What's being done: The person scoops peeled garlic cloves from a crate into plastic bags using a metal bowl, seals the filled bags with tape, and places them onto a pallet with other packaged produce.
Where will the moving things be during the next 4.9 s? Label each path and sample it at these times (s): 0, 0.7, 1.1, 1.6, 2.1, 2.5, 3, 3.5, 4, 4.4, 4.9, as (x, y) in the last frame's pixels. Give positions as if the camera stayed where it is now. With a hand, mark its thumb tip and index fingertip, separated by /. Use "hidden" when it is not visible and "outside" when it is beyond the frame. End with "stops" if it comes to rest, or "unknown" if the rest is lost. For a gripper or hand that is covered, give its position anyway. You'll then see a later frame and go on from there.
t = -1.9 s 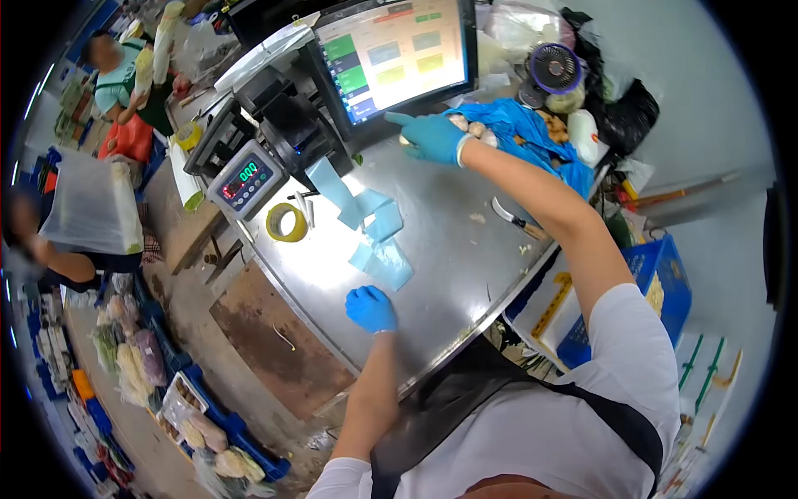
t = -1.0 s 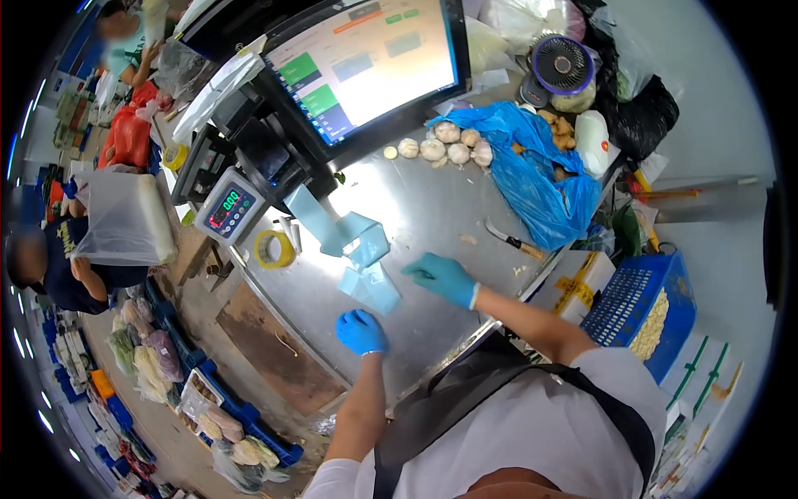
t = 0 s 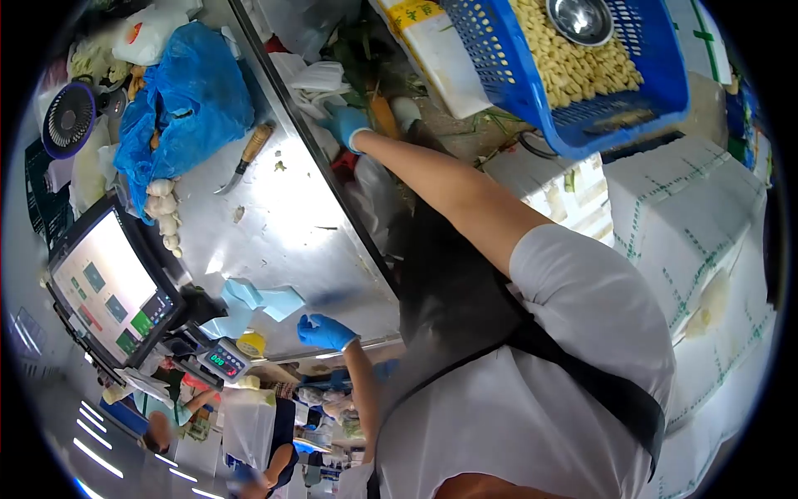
translucent plastic bag: (319, 90) (386, 181) (425, 216) (384, 260) (579, 232) hidden hidden outside outside outside hidden
small metal bowl: (579, 16) (579, 16) (579, 16) (579, 16) (572, 12) outside outside outside (534, 1) (537, 60) outside
left hand: (310, 313)/(305, 316) (372, 205)/(375, 202) (394, 275)/(391, 263) (418, 338)/(328, 380) (542, 368)/(521, 329) unknown
right hand: (321, 116)/(325, 112) (412, 274)/(414, 267) (465, 201)/(457, 182) (410, 267)/(380, 252) (599, 30)/outside outside outside outside outside (579, 19)/(564, 23) unknown

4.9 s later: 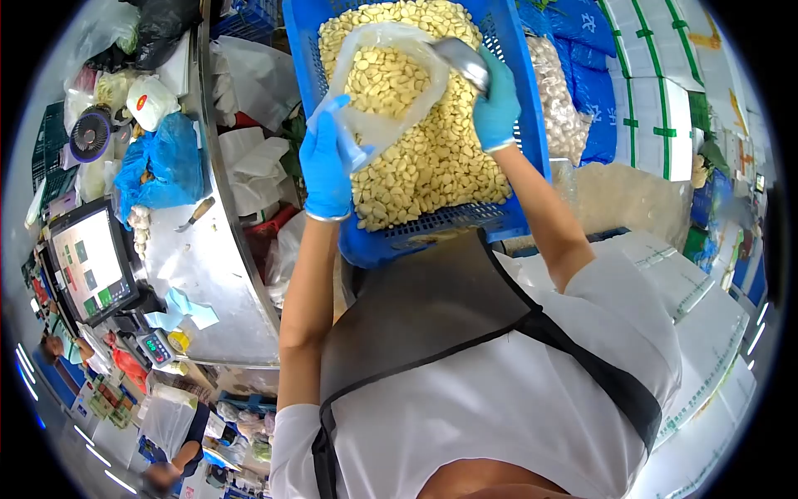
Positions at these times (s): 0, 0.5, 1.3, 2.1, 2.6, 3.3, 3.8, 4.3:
translucent plastic bag: (384, 85) (386, 88) (391, 101) (386, 109) (389, 105) (309, 220) (272, 425) (274, 381)
small metal bowl: (463, 62) (413, 174) (446, 143) (403, 74) (468, 120) (468, 120) hidden hidden
left hand: (330, 118)/(347, 102) (356, 147)/(340, 117) (371, 172)/(355, 139) (391, 167)/(369, 128) (379, 183)/(374, 154) outside (280, 492)/(271, 483) (284, 422)/(284, 419)
right hand: (483, 85)/(485, 53) (434, 152)/(430, 160) (462, 141)/(464, 130) (432, 85)/(418, 59) (418, 71)/(442, 27) (220, 118)/(210, 132) (220, 443)/(221, 442) (243, 399)/(245, 394)

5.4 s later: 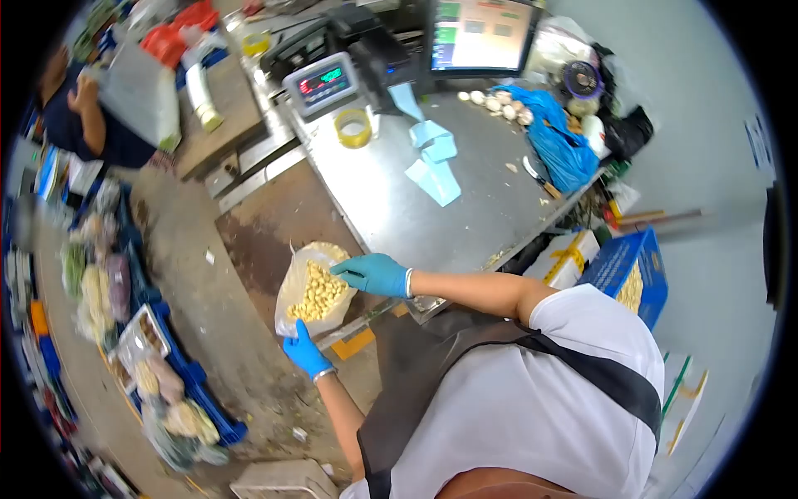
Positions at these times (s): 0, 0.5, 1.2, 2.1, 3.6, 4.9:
translucent plastic bag: (315, 289) (319, 290) (319, 290) (323, 282) (479, 213) (472, 212)
left hand: (295, 319)/(302, 329) (295, 337)/(282, 355) (340, 317)/(319, 341) (276, 317)/(277, 312) (495, 200)/(490, 197) (492, 198)/(481, 181)
right hand: (348, 279)/(339, 270) (474, 79)/(482, 87) (474, 39)/(481, 42) (493, 206)/(485, 193) (502, 166)/(496, 167) (491, 204)/(483, 202)

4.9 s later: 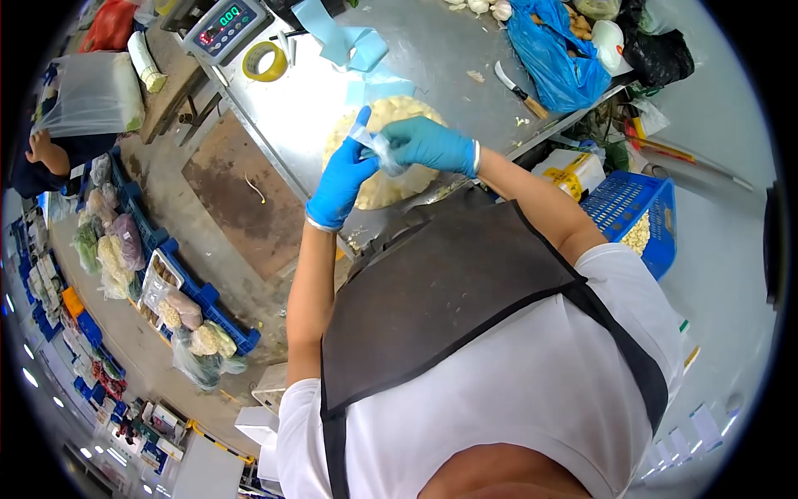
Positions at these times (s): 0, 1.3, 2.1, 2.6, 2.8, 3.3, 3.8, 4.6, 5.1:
translucent plastic bag: hidden hidden (556, 166) (552, 211) (516, 249) (505, 264) (590, 278) (660, 253) (630, 249)
small metal bowl: hidden (591, 272) (591, 272) (591, 272) (591, 272) (591, 272) (591, 272) (600, 277) (606, 280)
left hand: (384, 155)/(379, 124) (351, 164)/(349, 150) (550, 171)/(544, 170) (542, 220)/(536, 220) (512, 251)/(507, 244) (407, 227)/(399, 212) (605, 261)/(617, 242) (650, 252)/(651, 249) (611, 239)/(614, 229)
right hand: (391, 157)/(382, 153) (538, 169)/(534, 167) (553, 184)/(553, 188) (523, 257)/(522, 254) (498, 285)/(496, 279) (582, 281)/(579, 286) (616, 273)/(627, 262) (603, 238)/(604, 232) (610, 284)/(608, 276)

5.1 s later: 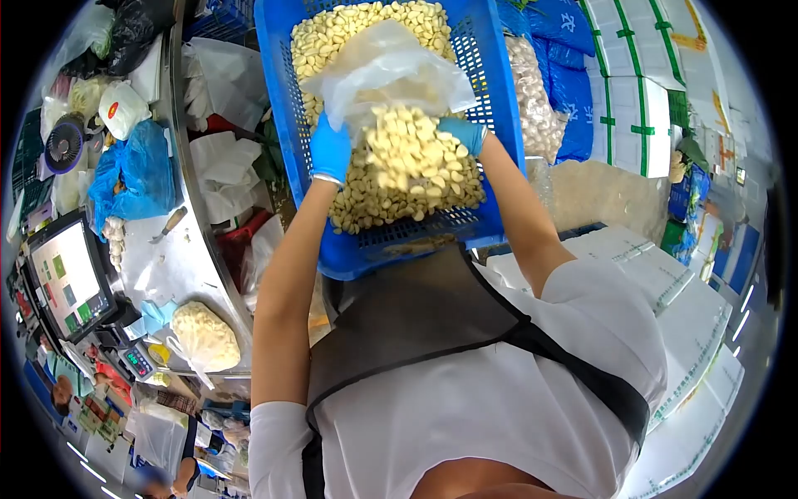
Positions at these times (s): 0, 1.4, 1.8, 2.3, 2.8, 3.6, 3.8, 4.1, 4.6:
translucent plastic bag: (390, 75) (359, 68) (348, 67) (358, 84) (350, 96) (358, 88) (350, 90) (356, 92) (361, 91)
small metal bowl: (418, 147) (389, 60) (451, 60) (375, 188) (349, 63) (391, 171) (392, 91) (412, 70) (379, 178)
left hand: (342, 126)/(335, 110) (350, 103)/(357, 99) (292, 89)/(298, 87) (293, 123)/(307, 115) (307, 109)/(322, 108) (297, 121)/(307, 109) (317, 117)/(328, 109) (303, 113)/(317, 104) (304, 120)/(316, 109)
right hand: (430, 140)/(417, 138) (416, 64)/(408, 54) (472, 81)/(472, 47) (409, 185)/(399, 179) (392, 64)/(365, 39) (405, 155)/(390, 142) (413, 94)/(411, 93) (444, 93)/(435, 57) (394, 169)/(394, 172)

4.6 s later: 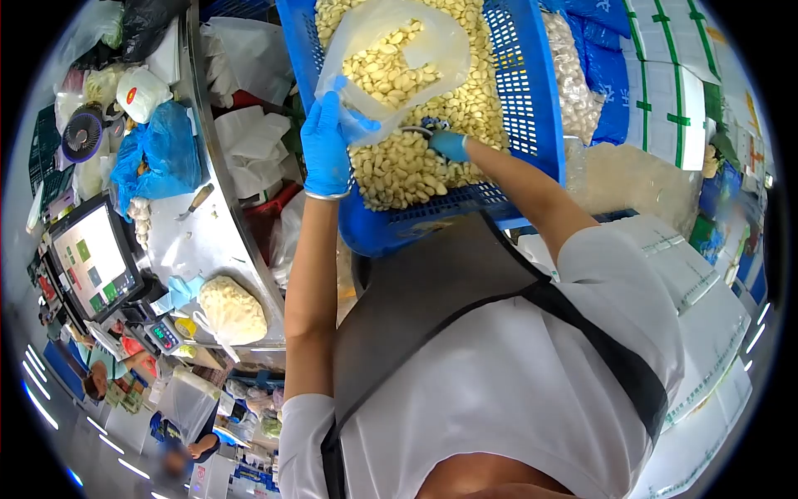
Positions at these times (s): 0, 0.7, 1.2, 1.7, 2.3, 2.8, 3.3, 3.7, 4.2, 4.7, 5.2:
translucent plastic bag: (393, 65) (388, 64) (393, 63) (394, 62) (397, 64) (398, 71) (406, 73) (366, 129) (264, 485) (276, 442) (277, 385)
small metal bowl: (411, 152) (454, 43) (400, 168) (387, 63) (393, 66) (472, 139) (455, 110) (455, 110) (455, 110) hidden hidden
left hand: (332, 95)/(344, 83) (336, 88)/(350, 79) (335, 93)/(347, 82) (355, 93)/(367, 80) (365, 104)/(373, 93) (350, 104)/(360, 92) (368, 140)/(374, 140) (239, 198)/(256, 189) outside (294, 456)/(291, 451) (296, 397)/(299, 394)
right hand: (428, 144)/(427, 147) (474, 64)/(477, 30) (419, 160)/(411, 161) (433, 74)/(412, 42) (422, 66)/(420, 46) (481, 124)/(476, 86) (519, 53)/(519, 41) outside (185, 451)/(161, 427) (252, 430)/(251, 429) (253, 381)/(245, 369)

